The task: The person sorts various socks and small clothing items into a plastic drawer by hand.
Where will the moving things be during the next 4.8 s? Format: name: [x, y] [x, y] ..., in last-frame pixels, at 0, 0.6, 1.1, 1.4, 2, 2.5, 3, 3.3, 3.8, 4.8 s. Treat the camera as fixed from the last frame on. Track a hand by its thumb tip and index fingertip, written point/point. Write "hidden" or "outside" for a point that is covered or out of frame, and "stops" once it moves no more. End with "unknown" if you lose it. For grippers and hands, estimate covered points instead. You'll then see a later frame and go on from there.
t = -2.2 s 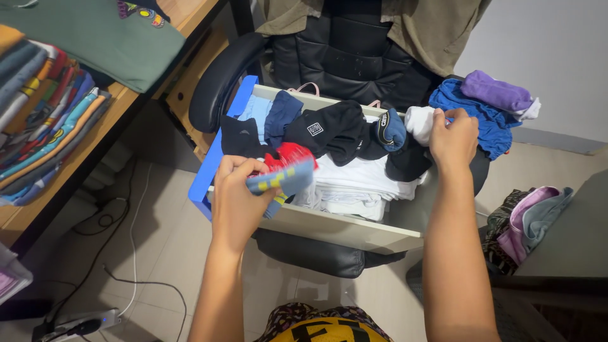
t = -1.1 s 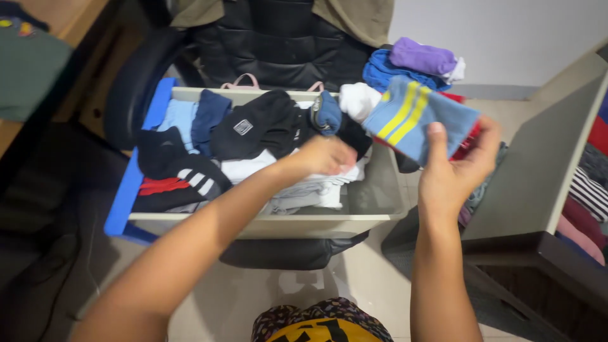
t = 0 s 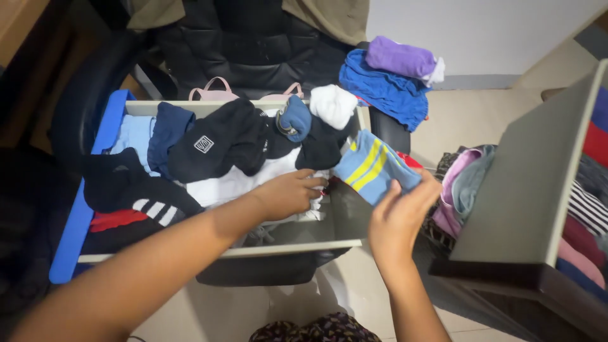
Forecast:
light blue yellow-striped and red folded socks: [376, 168] [344, 185] [320, 230] [321, 234] [311, 228] stops
left hand: [299, 204]/[300, 204] [350, 202]/[349, 171] [322, 228]/[327, 216] [310, 238]/[333, 211] [334, 201]/[350, 185] [334, 161]/[337, 140] [330, 150]/[331, 135] [335, 166]/[341, 145] [325, 182]/[340, 147] [312, 185]/[341, 146]
right hand: [395, 184]/[414, 167] [376, 185]/[389, 165] [388, 185]/[393, 168] [374, 184]/[380, 170] [373, 181]/[372, 170] [376, 195]/[362, 186] [346, 179]/[344, 182] [346, 172]/[338, 177] [359, 166]/[345, 174] [349, 172]/[342, 178]

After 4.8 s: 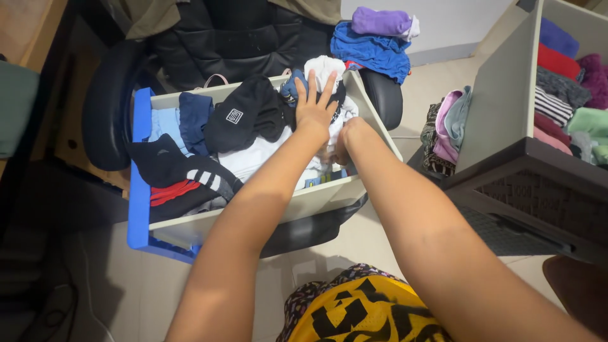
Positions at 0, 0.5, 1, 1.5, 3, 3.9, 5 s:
folded red and navy bandanas: hidden [346, 135] [351, 128] [427, 23] [347, 109] [340, 139] [336, 173]
left hand: [315, 142]/[334, 103] [320, 127]/[330, 102] [324, 123]/[333, 103] [311, 158]/[337, 102] [283, 128]/[283, 118] [327, 124]/[332, 117] [332, 181]/[331, 188]
right hand: [345, 130]/[339, 137] [345, 133]/[342, 135] [367, 117]/[364, 119] [480, 22]/[460, 36] [391, 88]/[376, 78] [346, 114]/[346, 107] [355, 119]/[361, 116]

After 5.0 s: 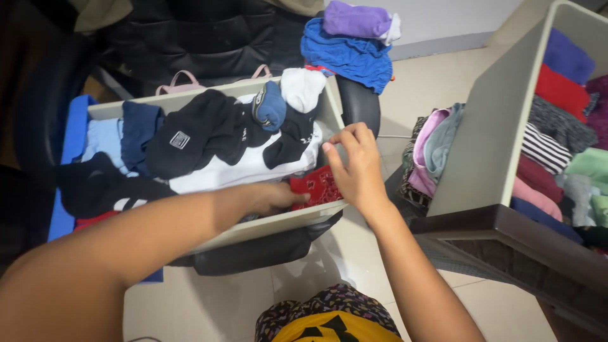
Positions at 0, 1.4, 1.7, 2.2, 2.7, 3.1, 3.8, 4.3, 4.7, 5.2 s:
black socks with three white stripes: [106, 188] [106, 188] [106, 188] [91, 166] [230, 166] [227, 155] [239, 221] [186, 238] [187, 230] [180, 235]
black socks with white square logo: [186, 135] [186, 135] [186, 135] [186, 135] [186, 135] [186, 135] [186, 135] [195, 128] [91, 111] [107, 146]
left hand: [310, 197]/[310, 202] [281, 186]/[304, 184] [119, 168]/[122, 152] [93, 164]/[82, 154] [154, 162]/[152, 140] [196, 141]/[220, 134] [232, 237]/[233, 221] [181, 256]/[155, 244] [178, 258]/[144, 244] [173, 243]/[152, 233]
right hand: [327, 146]/[334, 141] [326, 149]/[332, 141] [320, 142]/[326, 135] [220, 165]/[222, 160] [226, 134]/[212, 131] [231, 133]/[214, 123] [250, 173]/[254, 194] [221, 102]/[216, 71] [91, 58]/[71, 39] [268, 51]/[267, 41]

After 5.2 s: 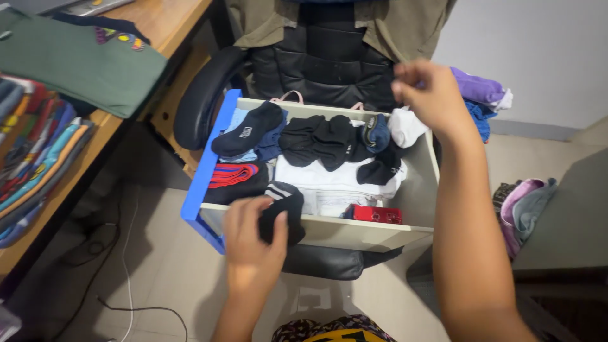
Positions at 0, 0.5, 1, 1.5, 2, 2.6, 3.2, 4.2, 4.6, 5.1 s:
black socks with three white stripes: [283, 211] [289, 227] stops
rolled white socks: [406, 126] [406, 126] [406, 126] [406, 126] [395, 125] [327, 203] [321, 207] [330, 222] stops
white socks with red mark: hidden hidden hidden hidden hidden hidden hidden [293, 230] [304, 226] [320, 220]
left hand: [282, 215]/[271, 201] [350, 234]/[342, 228] [363, 222]/[345, 222] [362, 229]/[353, 238] [323, 216]/[313, 216] [312, 229]/[312, 228] [308, 231]/[313, 228] [285, 218]/[294, 216] [284, 230]/[295, 226] [306, 191]/[327, 181]
right hand: [392, 90]/[391, 83] [404, 184]/[406, 182] [400, 179]/[404, 181] [403, 172]/[397, 167] [409, 133]/[404, 125] [337, 218]/[320, 206] [338, 230]/[333, 221] [358, 235]/[359, 232] [361, 231]/[357, 223] [363, 230]/[359, 222]

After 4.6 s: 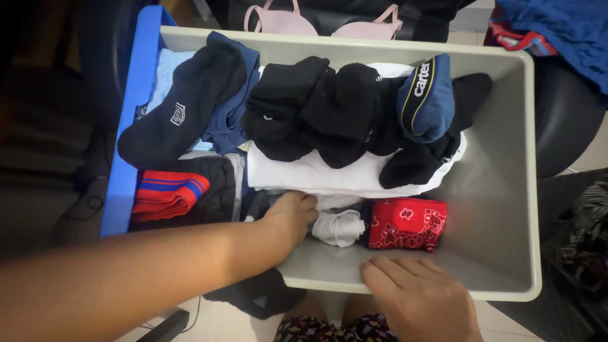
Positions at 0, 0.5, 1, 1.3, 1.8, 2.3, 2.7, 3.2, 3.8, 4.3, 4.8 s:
black socks with three white stripes: [257, 291] [257, 291] [257, 291] [257, 291] [257, 291] [257, 291] [257, 291] [257, 291] [257, 291] [257, 291] [270, 286]
rolled white socks: [339, 228] [339, 228] [339, 228] [339, 228] [339, 228] [339, 228] [339, 228] [339, 228] [339, 228] [382, 245] [227, 61]
white socks with red mark: [304, 228] [321, 234] [231, 93] stops
white socks with black logo: hidden hidden hidden hidden hidden hidden hidden [261, 99] [132, 84] [139, 83] [139, 83]
left hand: [275, 237]/[293, 226] [286, 219]/[322, 201] [224, 146]/[234, 37] [313, 233]/[323, 224] [292, 229]/[298, 221] [284, 238]/[296, 223] [286, 229]/[303, 209] [182, 145]/[183, 101] [132, 147]/[123, 99] outside [283, 284]/[283, 270]
right hand: [378, 281]/[372, 268] [381, 279]/[376, 268] [378, 276]/[375, 265] [375, 275]/[375, 273] [348, 292]/[354, 274] [317, 166]/[308, 115] [313, 161]/[305, 116] [337, 141]/[333, 103] [375, 199]/[356, 187] [371, 257]/[375, 241] [260, 152]/[239, 96]

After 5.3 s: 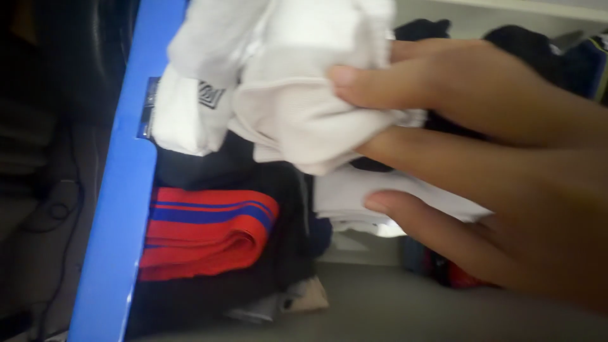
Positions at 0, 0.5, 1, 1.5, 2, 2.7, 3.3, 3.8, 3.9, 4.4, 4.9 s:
black socks with three white stripes: [267, 326] outside [214, 175] [200, 184] [177, 199] stops
rolled white socks: [318, 81] [277, 127] [374, 105] [355, 241] hidden hidden hidden hidden hidden hidden hidden
rolled blue underwear with lettered waistband: [589, 66] [589, 66] [589, 66] [589, 66] [589, 66] [562, 116] [139, 151] [147, 198] stops
black adidas sock: [536, 140] [536, 140] [536, 140] [536, 140] [536, 140] [536, 140] [536, 140] [520, 136] [567, 125] outside [505, 154]
left hand: [285, 307]/[281, 296] outside/[252, 337] [232, 63]/[206, 0] [253, 68]/[232, 21] [378, 107]/[375, 40] [523, 167]/[547, 115] [157, 169]/[99, 85] [257, 188]/[93, 81] [313, 205]/[220, 103] [591, 251]/[540, 113] [602, 118]/[589, 85]
right hand: [389, 201]/[366, 138] [315, 199]/[302, 181] [341, 145]/[345, 84] [337, 156]/[369, 140] [595, 105]/[598, 88] outside outside [513, 169]/[520, 154] [554, 154]/[569, 153] outside [584, 186]/outside

